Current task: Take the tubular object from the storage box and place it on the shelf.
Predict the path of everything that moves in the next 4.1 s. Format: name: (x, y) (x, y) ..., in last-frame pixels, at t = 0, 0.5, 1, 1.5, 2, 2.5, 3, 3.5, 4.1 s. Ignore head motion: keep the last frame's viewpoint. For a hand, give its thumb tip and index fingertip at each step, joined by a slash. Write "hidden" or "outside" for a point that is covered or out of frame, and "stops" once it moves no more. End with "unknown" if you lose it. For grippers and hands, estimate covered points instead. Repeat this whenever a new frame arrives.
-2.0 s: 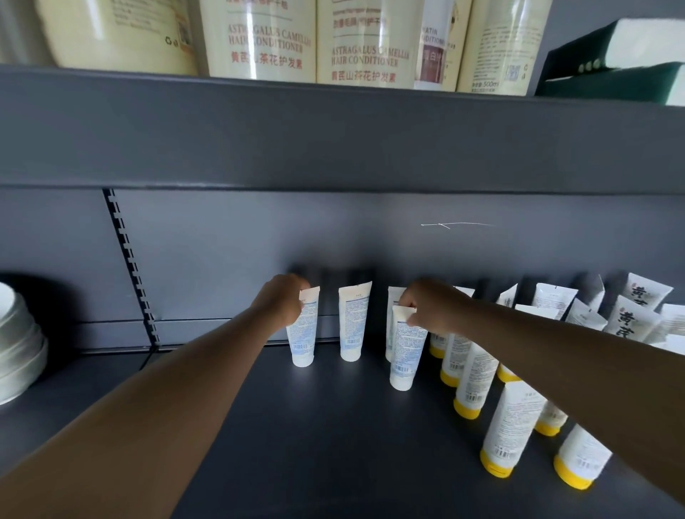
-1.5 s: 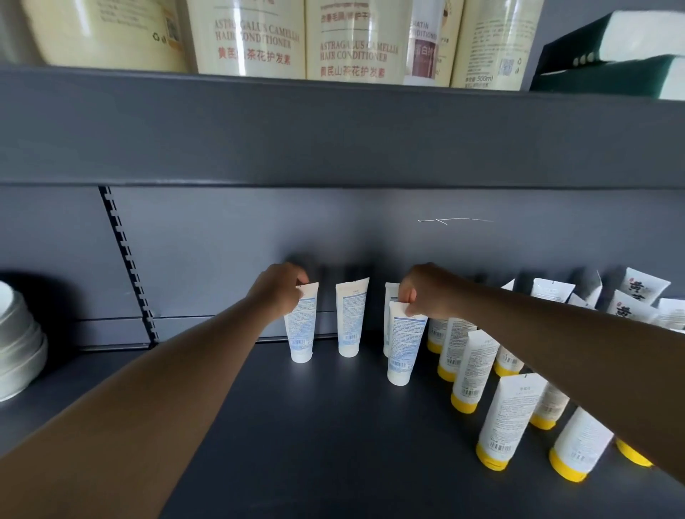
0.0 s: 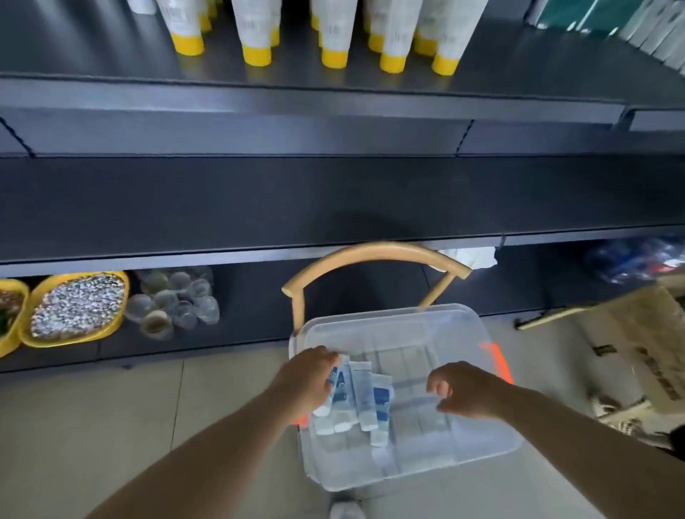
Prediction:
white and blue tube: hidden hidden hidden hidden (328, 416) (358, 376) (211, 203) outside outside
white and blue tube: (364, 395) (364, 395) (365, 393) (364, 394) (381, 397) (449, 365) (515, 208) outside outside
left hand: (329, 374)/(339, 357) (336, 369)/(333, 354) (341, 366)/(331, 354) (340, 367)/(331, 351) (338, 373)/(338, 360) (351, 352)/(355, 344) (199, 144)/(184, 112) outside outside
right hand: (437, 407)/(427, 394) (408, 387)/(401, 376) (367, 377)/(357, 357) (361, 377)/(352, 360) (390, 385)/(388, 377) (450, 346)/(457, 348) (490, 163)/(500, 152) outside outside

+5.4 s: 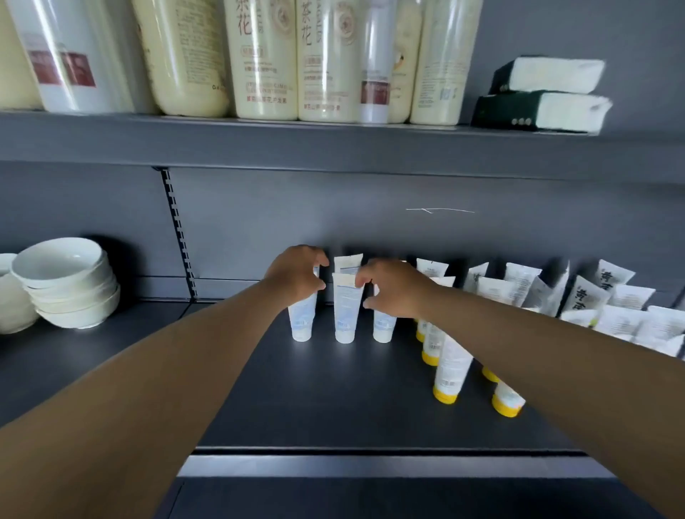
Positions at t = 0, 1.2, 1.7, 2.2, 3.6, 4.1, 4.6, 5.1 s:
white and blue tube: (303, 315) hidden hidden hidden hidden (294, 291) stops
white and blue tube: (346, 307) hidden hidden hidden hidden (348, 291) stops
white and blue tube: outside outside outside outside outside outside outside (373, 385)
white and blue tube: outside outside outside outside outside outside outside (480, 398)
left hand: (318, 279)/(325, 260) outside outside outside outside outside outside (357, 334)/(357, 306)
right hand: (368, 297)/(356, 283) outside outside outside outside unknown

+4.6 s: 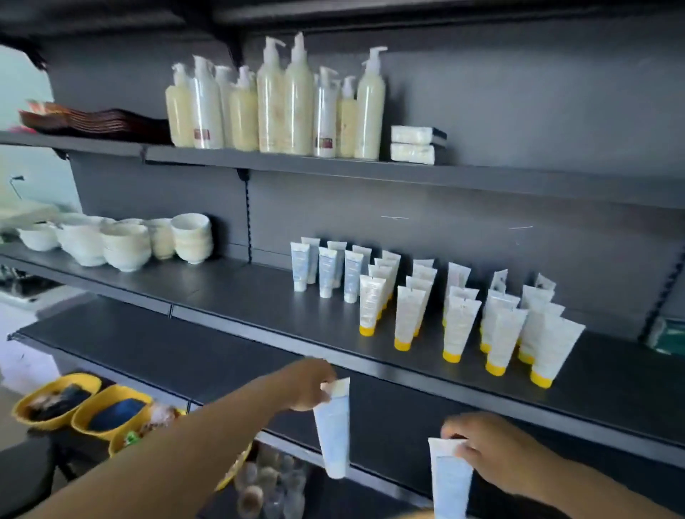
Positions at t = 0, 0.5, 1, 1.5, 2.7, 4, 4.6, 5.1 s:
white and blue tube: (334, 428) (293, 278) (309, 275) (315, 278) stops
white and blue tube: (451, 479) (328, 282) (338, 275) (342, 284) stops
left hand: (330, 389)/(334, 375) (293, 254)/(302, 247) (310, 256)/(321, 251) (316, 259)/(326, 254) (307, 346)/(314, 340) outside outside outside
right hand: (464, 458)/(457, 466) (342, 257)/(337, 259) (350, 253)/(343, 252) (354, 262)/(348, 263) (383, 379)/(373, 372) outside outside outside

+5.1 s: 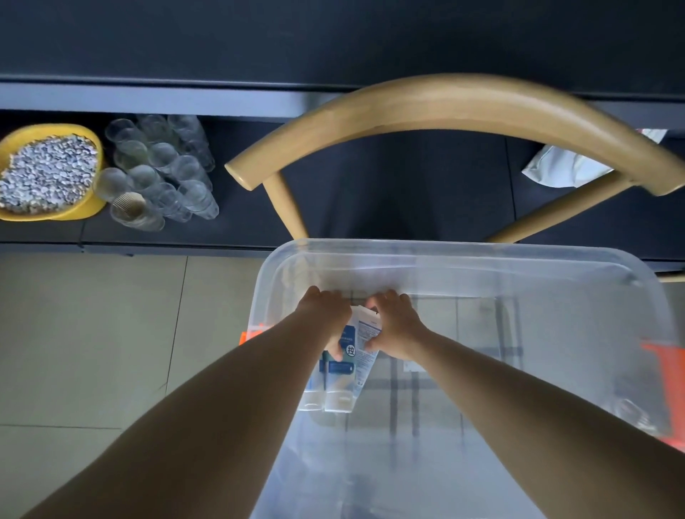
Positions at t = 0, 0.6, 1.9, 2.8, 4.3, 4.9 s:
white and blue tube: (341, 364) (343, 386) hidden hidden hidden hidden
white and blue tube: (365, 348) (401, 386) hidden hidden hidden hidden
left hand: (345, 354)/(344, 308) (342, 365)/(346, 328) unknown
right hand: (366, 344)/(367, 303) (427, 367)/(431, 356) unknown

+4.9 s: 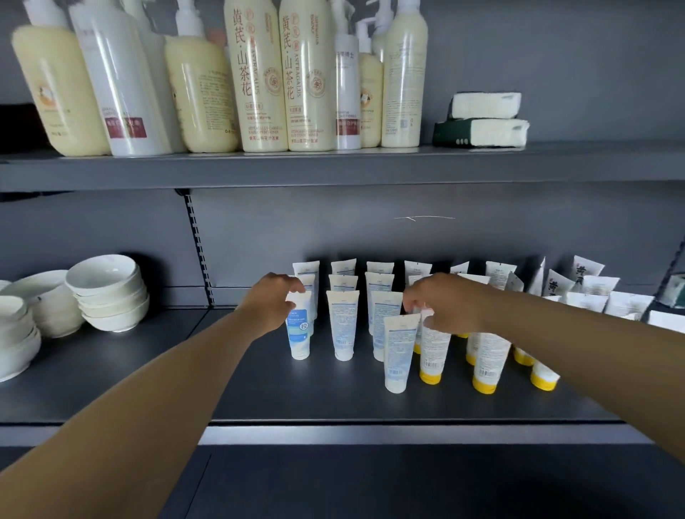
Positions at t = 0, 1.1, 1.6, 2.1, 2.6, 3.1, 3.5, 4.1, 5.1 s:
left hand: (289, 296)/(301, 283) outside outside outside outside outside outside outside outside
right hand: (427, 316)/(404, 307) outside outside outside outside outside outside outside outside

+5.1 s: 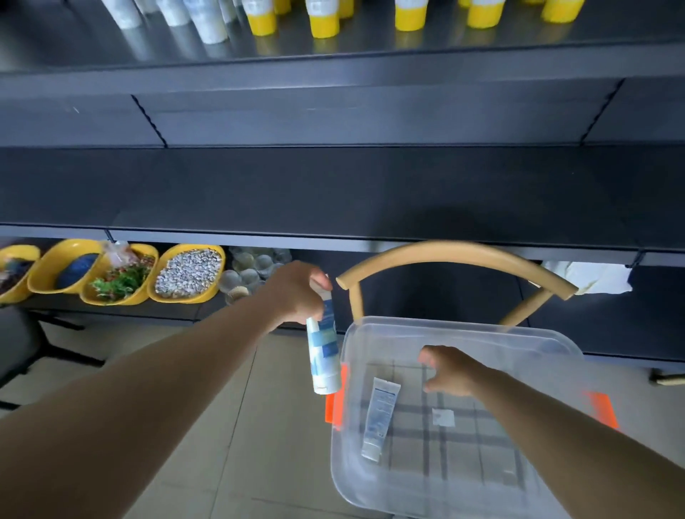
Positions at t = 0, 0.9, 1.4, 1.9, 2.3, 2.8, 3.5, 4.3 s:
white and blue tube: (323, 342) (295, 325) (295, 322) (246, 301) outside outside outside outside
white and blue tube: (379, 418) (377, 418) (381, 418) (378, 382) (207, 202) outside outside outside
left hand: (314, 311)/(333, 287) (292, 306)/(305, 287) (290, 305)/(305, 286) (233, 278)/(256, 253) outside outside outside outside
right hand: (425, 385)/(420, 357) (380, 406)/(386, 372) (384, 400)/(388, 385) (390, 364)/(382, 357) (271, 169)/(260, 158) outside outside outside

